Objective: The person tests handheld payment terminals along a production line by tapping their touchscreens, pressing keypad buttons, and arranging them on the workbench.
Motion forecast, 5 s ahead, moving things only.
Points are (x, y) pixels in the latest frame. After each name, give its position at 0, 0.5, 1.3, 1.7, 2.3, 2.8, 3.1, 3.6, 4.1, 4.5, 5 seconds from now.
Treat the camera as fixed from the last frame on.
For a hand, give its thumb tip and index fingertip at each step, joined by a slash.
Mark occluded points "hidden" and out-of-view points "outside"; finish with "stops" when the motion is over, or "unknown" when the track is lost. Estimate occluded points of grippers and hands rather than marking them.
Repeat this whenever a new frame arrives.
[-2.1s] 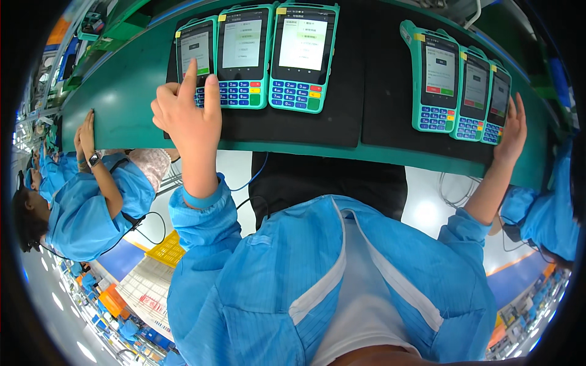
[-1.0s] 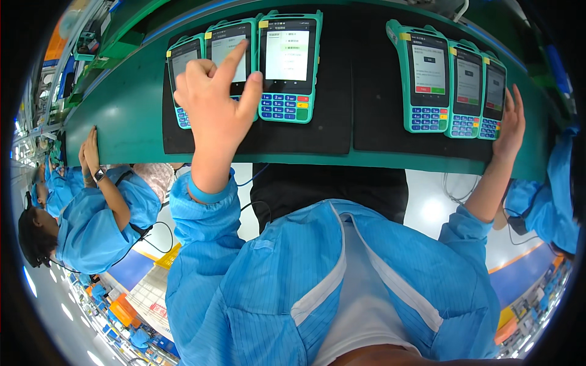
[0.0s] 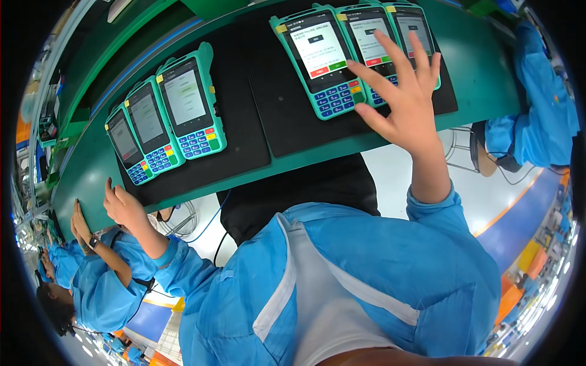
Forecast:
black mat with three green payment terminals: (157, 128) (157, 128) (154, 128) (245, 87) (328, 73) stops
black mat with three green payment terminals: (372, 55) (372, 55) (372, 55) (447, 58) (483, 64) stops
left hand: (115, 186)/(107, 178) (115, 183)/(117, 175) (112, 148)/(109, 148) (161, 116)/(156, 114) (217, 116)/(210, 96) (245, 101)/(201, 69) (269, 70)/(228, 26) (266, 95)/(239, 27) (270, 92)/(241, 25) (265, 91)/(234, 27) (266, 87)/(234, 28)
right hand: (362, 101)/(354, 71) (409, 82)/(414, 55) (435, 71)/(449, 47) (417, 67)/(430, 35) (400, 45)/(400, 16) (397, 54)/(403, 20) (394, 73)/(401, 24) (429, 109)/(436, 39) (411, 103)/(424, 44) (364, 81)/(395, 26) (405, 76)/(428, 4)

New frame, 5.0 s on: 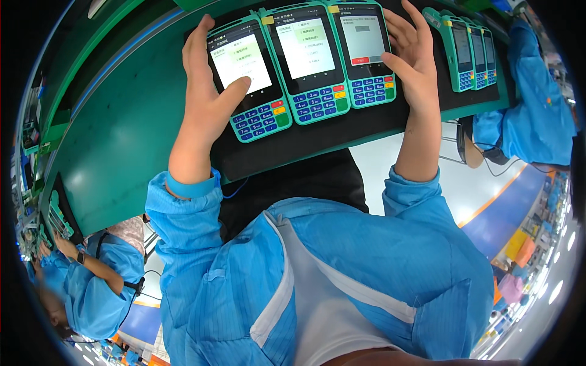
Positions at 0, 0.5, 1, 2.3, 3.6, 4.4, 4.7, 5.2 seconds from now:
right hand: (393, 66)/outside (386, 59)/(382, 25) (381, 54)/(379, 21) (377, 55)/(368, 32) (375, 55)/(369, 35) (373, 58)/(368, 36) (370, 58)/(366, 34) (371, 59)/(369, 28)

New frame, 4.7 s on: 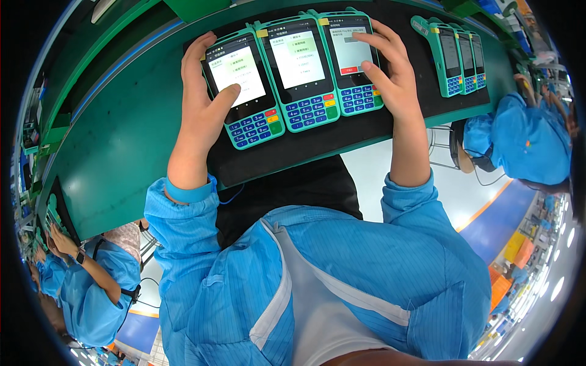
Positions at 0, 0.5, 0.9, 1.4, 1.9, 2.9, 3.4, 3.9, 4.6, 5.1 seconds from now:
right hand: (360, 66)/(356, 43) (361, 67)/(359, 37) (357, 65)/(364, 25) (364, 56)/(369, 30) (364, 58)/(365, 32) (358, 58)/(385, 18) (360, 59)/(386, 20) (361, 57)/(387, 22) (361, 56)/(386, 18) (366, 52)/(386, 18)

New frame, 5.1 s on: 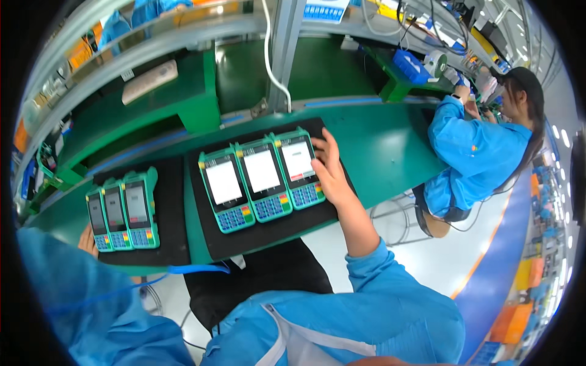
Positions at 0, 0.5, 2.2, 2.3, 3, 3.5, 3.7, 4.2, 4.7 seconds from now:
black mat with three green payment terminals: (264, 181) (264, 181) (264, 181) (264, 181) (264, 181) (364, 154) (381, 150) stops
black mat with three green payment terminals: (117, 216) (117, 216) (117, 216) (117, 216) (128, 219) (235, 194) (256, 189) (246, 190) (246, 190)
left hand: (91, 230)/(83, 212) (80, 266)/(79, 252) (52, 267)/(40, 236) unknown
right hand: (311, 162)/(325, 130) (316, 160)/(328, 128) (315, 163)/(329, 130) (315, 167)/(327, 130) (321, 159)/(333, 130) (309, 169)/(313, 136) (299, 168)/(305, 136) (299, 181)/(301, 139) (273, 184)/(287, 134)

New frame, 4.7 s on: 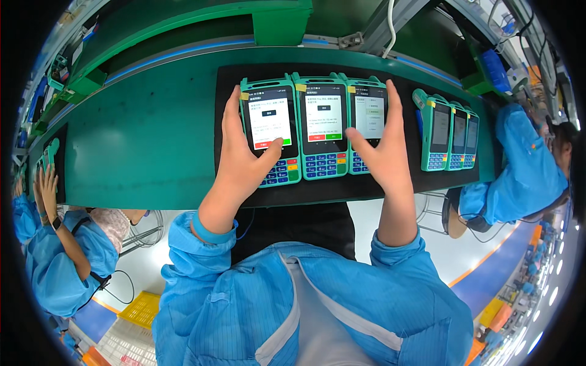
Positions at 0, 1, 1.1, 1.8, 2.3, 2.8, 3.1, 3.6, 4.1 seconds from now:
left hand: (276, 141)/(239, 90) (266, 142)/(264, 111) (265, 142)/(265, 111) (265, 141)/(266, 113) (268, 136)/(259, 97) (269, 129)/(256, 90) (258, 125)/(253, 91) (259, 123)/(251, 91) unknown
right hand: (353, 132)/(388, 83) (344, 145)/(340, 111) (344, 145)/(339, 110) (381, 130)/(385, 96) (381, 126)/(387, 94) (376, 123)/(381, 93) (377, 122)/(383, 93) stops

